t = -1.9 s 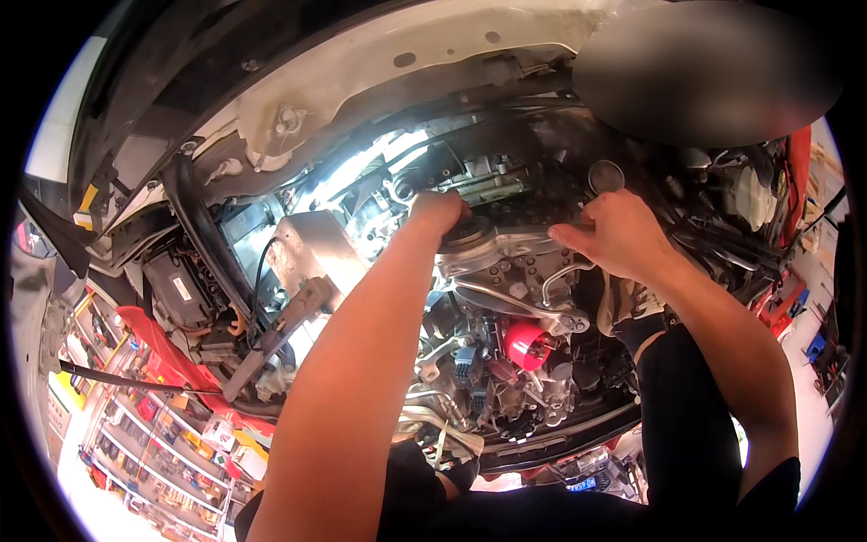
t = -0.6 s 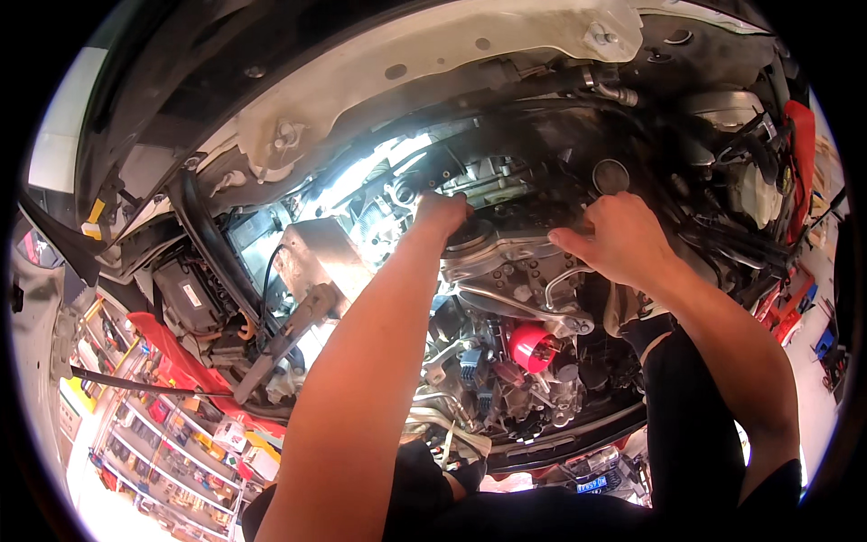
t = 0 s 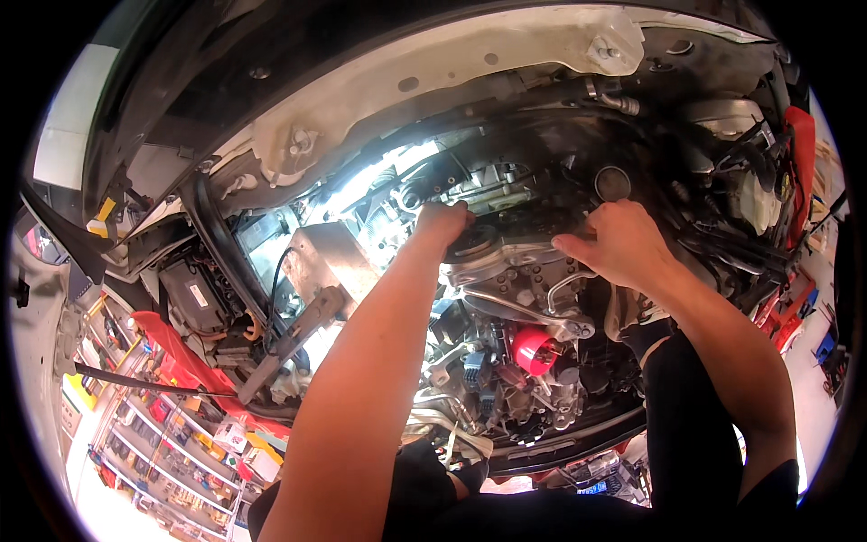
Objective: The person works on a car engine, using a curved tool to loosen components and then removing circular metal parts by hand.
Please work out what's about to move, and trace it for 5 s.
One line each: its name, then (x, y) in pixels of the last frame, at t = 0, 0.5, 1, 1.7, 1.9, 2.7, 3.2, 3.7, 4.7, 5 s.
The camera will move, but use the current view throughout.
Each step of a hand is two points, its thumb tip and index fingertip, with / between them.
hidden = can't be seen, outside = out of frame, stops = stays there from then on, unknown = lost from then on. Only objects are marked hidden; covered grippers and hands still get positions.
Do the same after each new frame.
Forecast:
right hand: (562, 242)/(606, 250) (562, 243)/(605, 249) (561, 245)/(603, 249) (549, 239)/(600, 246) (546, 245)/(600, 248) (541, 241)/(595, 244) (544, 240)/(595, 244) (547, 243)/(596, 240) (556, 243)/(604, 240) (559, 242)/(606, 245)

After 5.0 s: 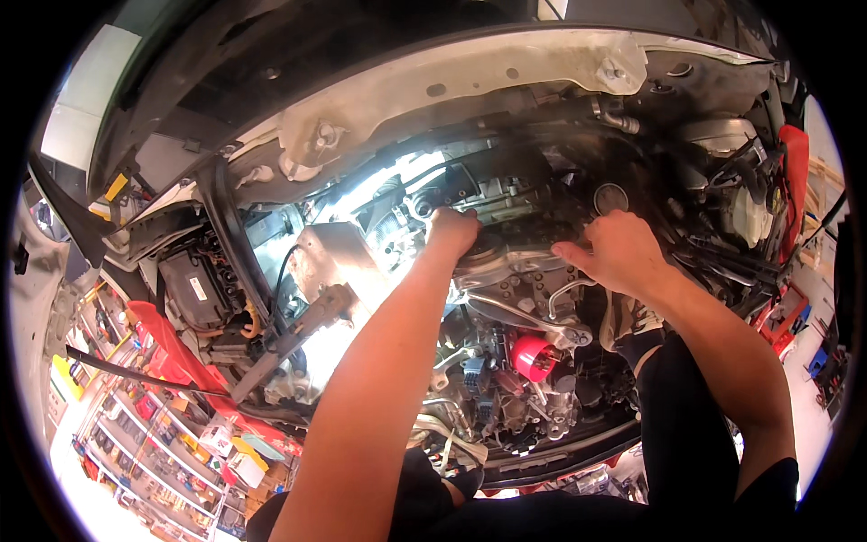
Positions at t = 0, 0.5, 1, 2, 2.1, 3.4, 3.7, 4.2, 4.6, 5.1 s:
right hand: (560, 252)/(604, 256) (560, 253)/(604, 258) (558, 245)/(602, 247) (558, 256)/(604, 261) (558, 257)/(604, 261) (555, 255)/(600, 258) (556, 253)/(602, 258) (558, 255)/(603, 259) (531, 246)/(574, 235) (554, 242)/(596, 243)

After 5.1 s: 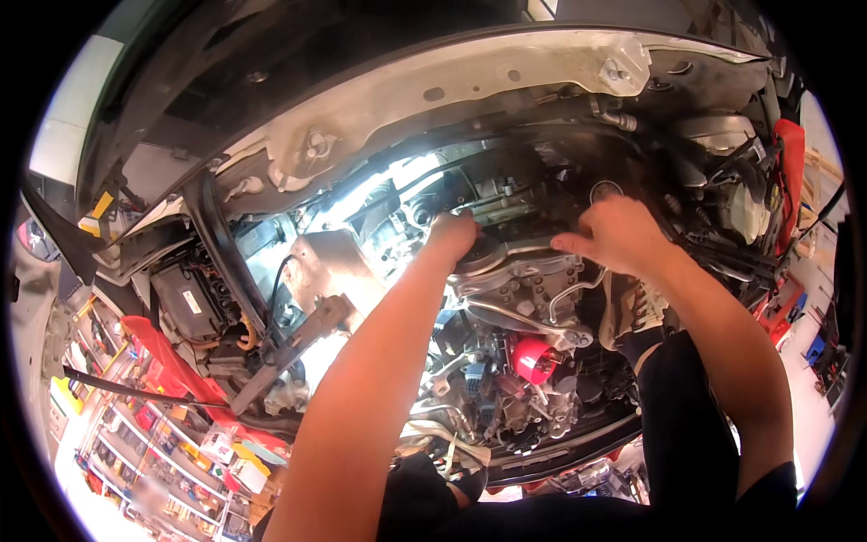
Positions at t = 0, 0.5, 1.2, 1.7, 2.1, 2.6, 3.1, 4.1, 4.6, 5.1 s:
right hand: (558, 245)/(599, 245) (562, 253)/(605, 255) (563, 253)/(607, 254) (562, 254)/(604, 252) (536, 252)/(566, 245) (552, 279)/(546, 242) (551, 271)/(552, 240) (560, 256)/(570, 246) (556, 268)/(572, 253) (568, 264)/(601, 253)

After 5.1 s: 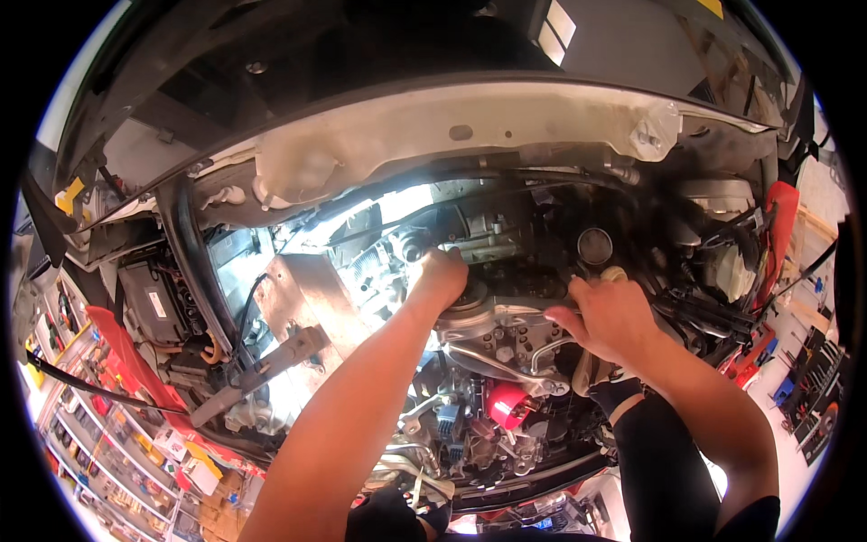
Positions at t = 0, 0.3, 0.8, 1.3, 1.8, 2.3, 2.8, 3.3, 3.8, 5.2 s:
left hand: (453, 266)/(452, 261) (460, 251)/(457, 269) (460, 251)/(458, 271) (446, 248)/(433, 256) (451, 250)/(455, 252) (451, 249)/(455, 253) (450, 250)/(451, 252) (451, 247)/(452, 248) (451, 249)/(451, 253) (451, 249)/(454, 256)
right hand: (551, 315)/(585, 305) (543, 313)/(584, 316) (542, 313)/(582, 316) (539, 311)/(579, 314) (541, 312)/(578, 316) (540, 309)/(576, 314) (538, 312)/(577, 316) (533, 295)/(569, 290) (536, 306)/(578, 307) (543, 316)/(553, 286)

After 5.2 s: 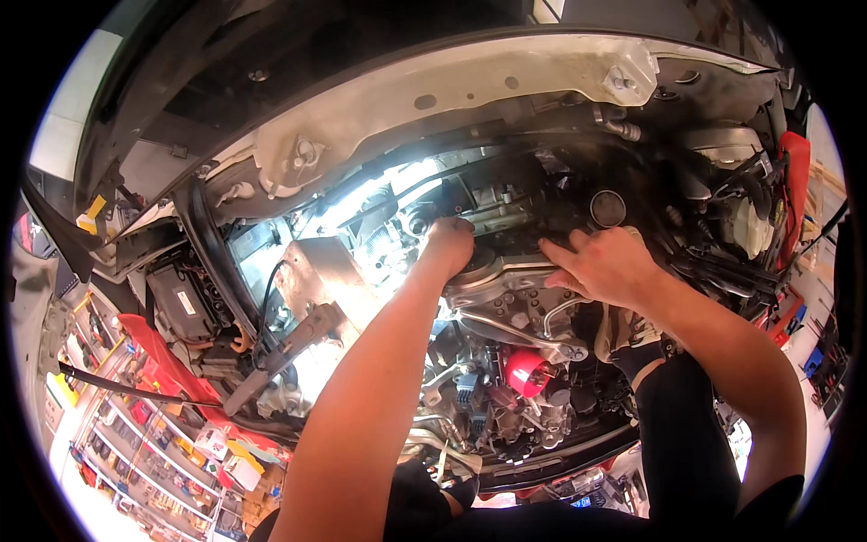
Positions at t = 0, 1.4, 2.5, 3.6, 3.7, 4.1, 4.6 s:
left hand: (461, 222)/(466, 230) (459, 224)/(466, 230) (466, 225)/(462, 229) (464, 224)/(463, 231) (468, 224)/(468, 231) (474, 227)/(469, 230) (495, 224)/(462, 226)
right hand: (552, 279)/(561, 249) (561, 282)/(582, 258) (563, 281)/(561, 258) (575, 275)/(577, 256) stops

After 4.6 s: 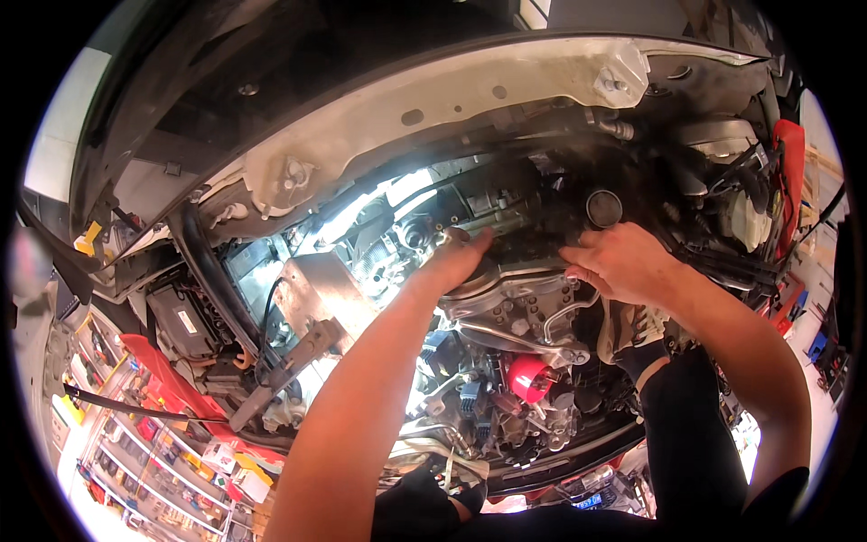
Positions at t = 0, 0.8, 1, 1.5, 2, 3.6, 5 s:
left hand: (490, 231)/(458, 234) (512, 262)/(453, 238) (513, 258)/(453, 236) (516, 257)/(455, 235) (517, 264)/(460, 238) (457, 258)/(456, 260) (460, 252)/(456, 257)
right hand: (573, 274)/(568, 257) (586, 273)/(583, 255) (586, 274)/(583, 254) (585, 275)/(581, 254) (585, 285)/(581, 267) (562, 278)/(602, 276) (558, 276)/(599, 275)

